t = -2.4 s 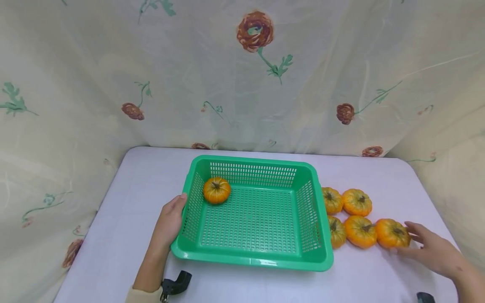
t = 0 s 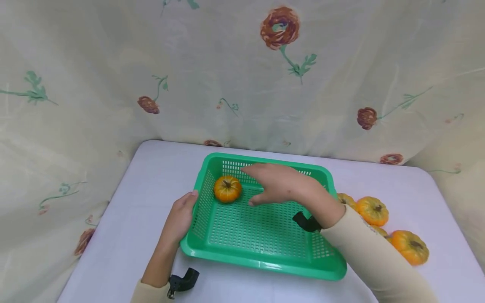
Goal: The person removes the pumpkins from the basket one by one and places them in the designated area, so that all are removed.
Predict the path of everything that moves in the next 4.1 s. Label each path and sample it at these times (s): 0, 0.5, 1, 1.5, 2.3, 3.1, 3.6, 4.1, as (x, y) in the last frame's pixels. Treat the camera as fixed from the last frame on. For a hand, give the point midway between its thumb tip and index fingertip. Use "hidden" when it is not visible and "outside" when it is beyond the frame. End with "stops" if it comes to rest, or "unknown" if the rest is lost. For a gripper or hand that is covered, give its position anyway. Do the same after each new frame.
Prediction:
small orange pumpkin: (228, 189) (228, 189) (227, 190) (227, 190) (227, 192) (228, 193) (224, 193) (231, 199)
right hand: (250, 184) (240, 183) (235, 187) (237, 189) (236, 190) (236, 191) (234, 190) (242, 197)

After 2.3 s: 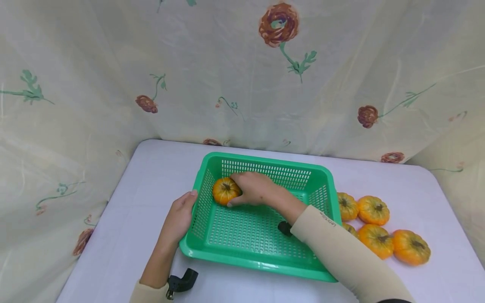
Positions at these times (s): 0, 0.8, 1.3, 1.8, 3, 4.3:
small orange pumpkin: (227, 192) (227, 193) (223, 192) (230, 199) (364, 179) (409, 206)
right hand: (235, 189) (236, 190) (233, 190) (241, 196) (365, 179) (410, 206)

